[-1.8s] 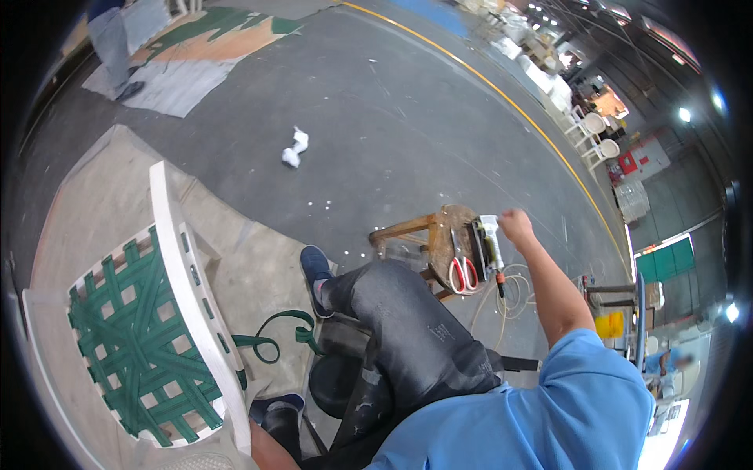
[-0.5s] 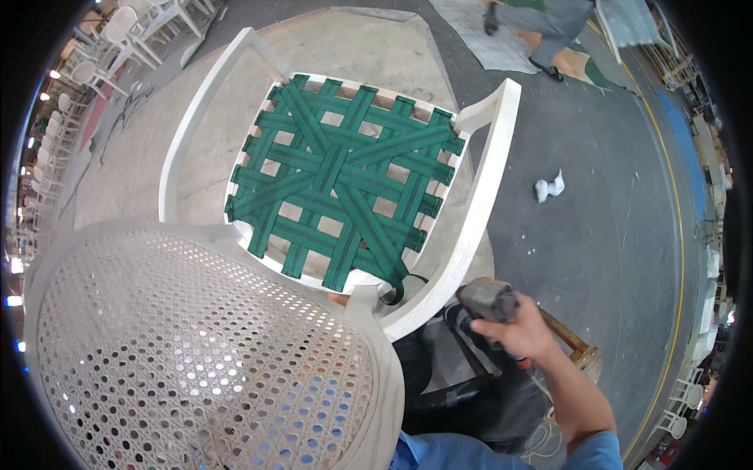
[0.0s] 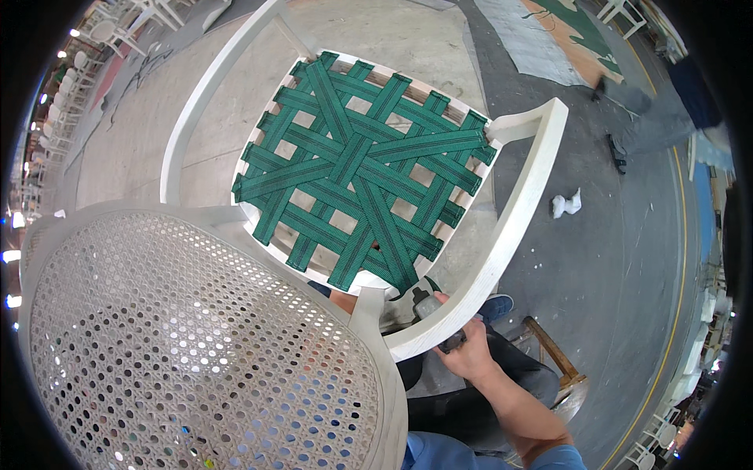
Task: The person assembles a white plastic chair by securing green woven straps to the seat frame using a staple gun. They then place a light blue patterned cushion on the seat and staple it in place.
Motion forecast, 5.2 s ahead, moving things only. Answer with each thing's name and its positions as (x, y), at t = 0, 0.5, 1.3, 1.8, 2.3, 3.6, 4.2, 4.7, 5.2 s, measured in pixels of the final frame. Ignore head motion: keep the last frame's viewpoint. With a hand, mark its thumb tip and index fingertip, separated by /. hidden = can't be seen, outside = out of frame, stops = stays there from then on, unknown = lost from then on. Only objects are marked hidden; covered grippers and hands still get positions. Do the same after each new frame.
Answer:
white armchair with green woven seat: (318, 217) (316, 213) (317, 216) (321, 216) (329, 246) (329, 246) (330, 238) (355, 240) (396, 269)
silver pneumatic staple gun: (438, 317) (427, 303) (422, 310) (444, 346) (539, 369) (497, 310) (437, 309) (416, 311) (413, 310)
loose green webbing strap: (426, 286) hidden hidden (429, 292) (420, 293) (419, 355) (401, 334) (398, 343) (405, 352)
left hand: (373, 275)/(380, 276) (377, 277)/(383, 279) (380, 284)/(385, 283) (385, 286)/(387, 285) (396, 303)/(383, 291) (404, 348)/(413, 320) (394, 319)/(400, 282) (391, 324)/(394, 296) (388, 337)/(397, 316)
right hand: (427, 340)/(436, 296) (424, 327)/(436, 285) (415, 333)/(430, 290) (426, 359)/(441, 319) (523, 369)/(525, 354) (468, 313)/(477, 311) (421, 318)/(434, 280) (414, 323)/(423, 280) (407, 327)/(422, 283)

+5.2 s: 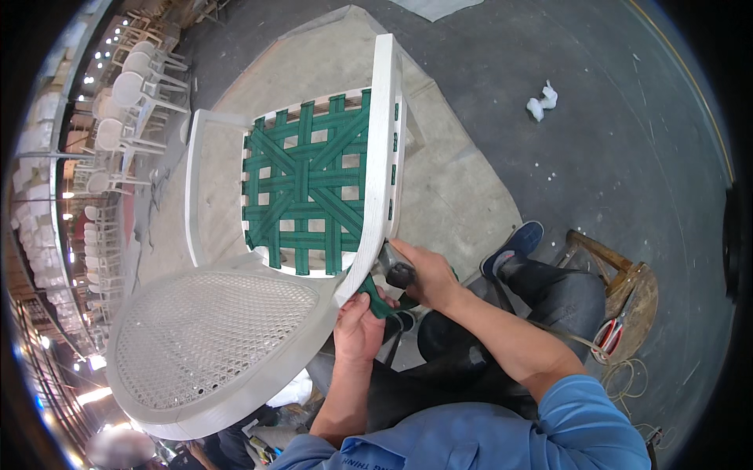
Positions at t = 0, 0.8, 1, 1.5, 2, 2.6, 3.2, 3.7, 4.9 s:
silver pneumatic staple gun: (398, 269) (397, 283) (402, 293) (395, 286) (389, 269) (666, 341) (646, 317) (644, 314) (641, 371)
red and white scissors: (613, 328) (613, 328) (613, 328) (613, 328) (613, 328) (613, 328) (613, 328) (613, 328) (530, 243)
loose green webbing strap: (379, 302) (383, 311) (385, 314) (388, 315) (387, 297) (401, 276) (398, 294) stops
left hand: (364, 295)/(367, 276) (358, 295)/(365, 278) (357, 297)/(365, 280) (356, 301)/(365, 280) (351, 291)/(361, 280) (359, 278)/(372, 259) (352, 298)/(358, 281) (355, 304)/(361, 287) (369, 314)/(375, 292)
right hand: (407, 287)/(392, 243) (406, 296)/(391, 248) (407, 301)/(395, 255) (405, 297)/(389, 251) (396, 282)/(392, 247) (668, 314)/(664, 310) (652, 296)/(645, 301) (648, 300)/(651, 314) (534, 261)/(533, 234)

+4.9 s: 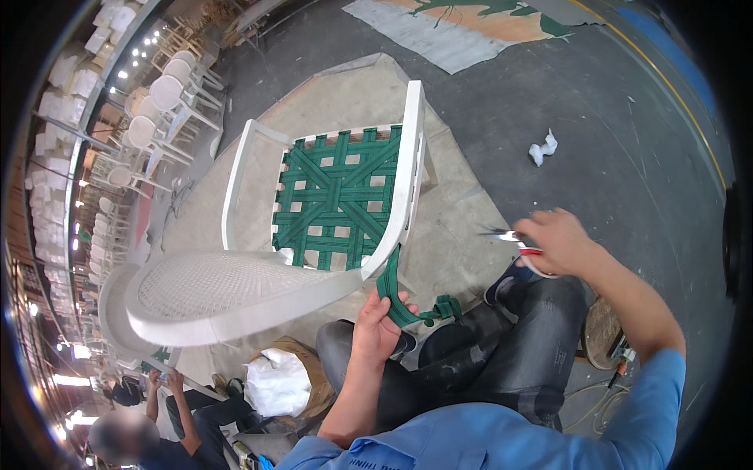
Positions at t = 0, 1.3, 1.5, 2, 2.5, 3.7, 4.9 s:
white armchair with green woven seat: (315, 233) (315, 233) (315, 233) (315, 233) (315, 233) (331, 211) (364, 211)
red and white scissors: (524, 247) (449, 244) (497, 234) (617, 315) (604, 327) hidden hidden
loose green webbing strap: (406, 311) (456, 311) (449, 322) (454, 306) (435, 315) stops
left hand: (385, 300)/(391, 283) (450, 341)/(462, 326) (442, 348)/(449, 333) (448, 329)/(455, 309) (413, 316)/(414, 296) (206, 281)/(201, 275) outside
right hand: (527, 261)/(525, 237) (457, 255)/(446, 238) (488, 251)/(491, 224) (611, 318)/(628, 301) (610, 315)/(624, 301) (436, 153)/(430, 146) (404, 255)/(408, 234)

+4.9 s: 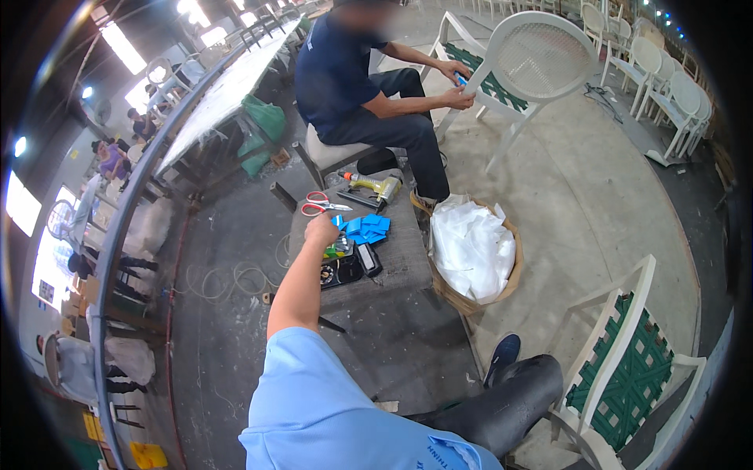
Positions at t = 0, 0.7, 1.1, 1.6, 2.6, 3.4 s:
small blue square piece: (339, 222) (327, 209) (383, 254) (525, 386) (529, 464) outside
small blue square piece: hidden hidden (387, 263) (522, 416) outside outside
left hand: (335, 229)/(332, 220) (328, 211)/(326, 206) (383, 258)/(389, 245) (519, 394)/(535, 382) (536, 463)/(541, 458) outside
right hand: (587, 431)/(595, 429) (573, 454)/(581, 457) (556, 469)/(564, 466) (541, 391)/(539, 383) outside outside

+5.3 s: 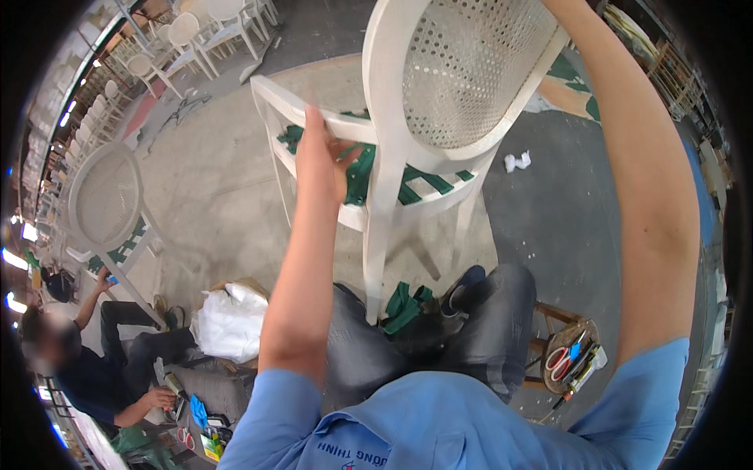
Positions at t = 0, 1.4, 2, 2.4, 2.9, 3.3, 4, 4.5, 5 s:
white armchair with green woven seat: (394, 153) (417, 136) (403, 131) (401, 130) (413, 129) (408, 127) stops
small blue square piece: hidden hidden (457, 185) (448, 204) (416, 212) (406, 205) (404, 199) (373, 201) (396, 192)
left hand: (314, 114)/(334, 124) (413, 225)/(400, 221) (406, 224)/(398, 216) (405, 226)/(397, 216) (411, 228)/(403, 215) (413, 230)/(406, 214) (408, 223)/(410, 212) (374, 203)/(405, 202) (389, 203)/(412, 210)

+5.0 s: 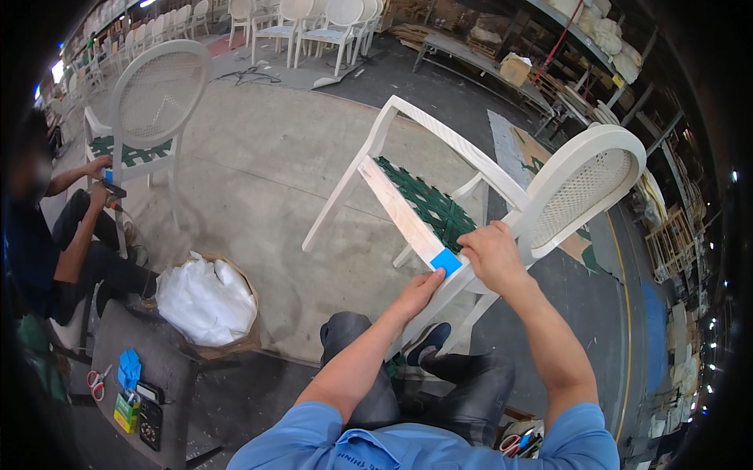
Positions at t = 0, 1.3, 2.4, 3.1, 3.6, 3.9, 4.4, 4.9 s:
right hand: (462, 253)/(461, 242) (460, 277)/(462, 261) (461, 273)/(463, 260) (470, 273)/(471, 260) (470, 269)/(472, 261) stops

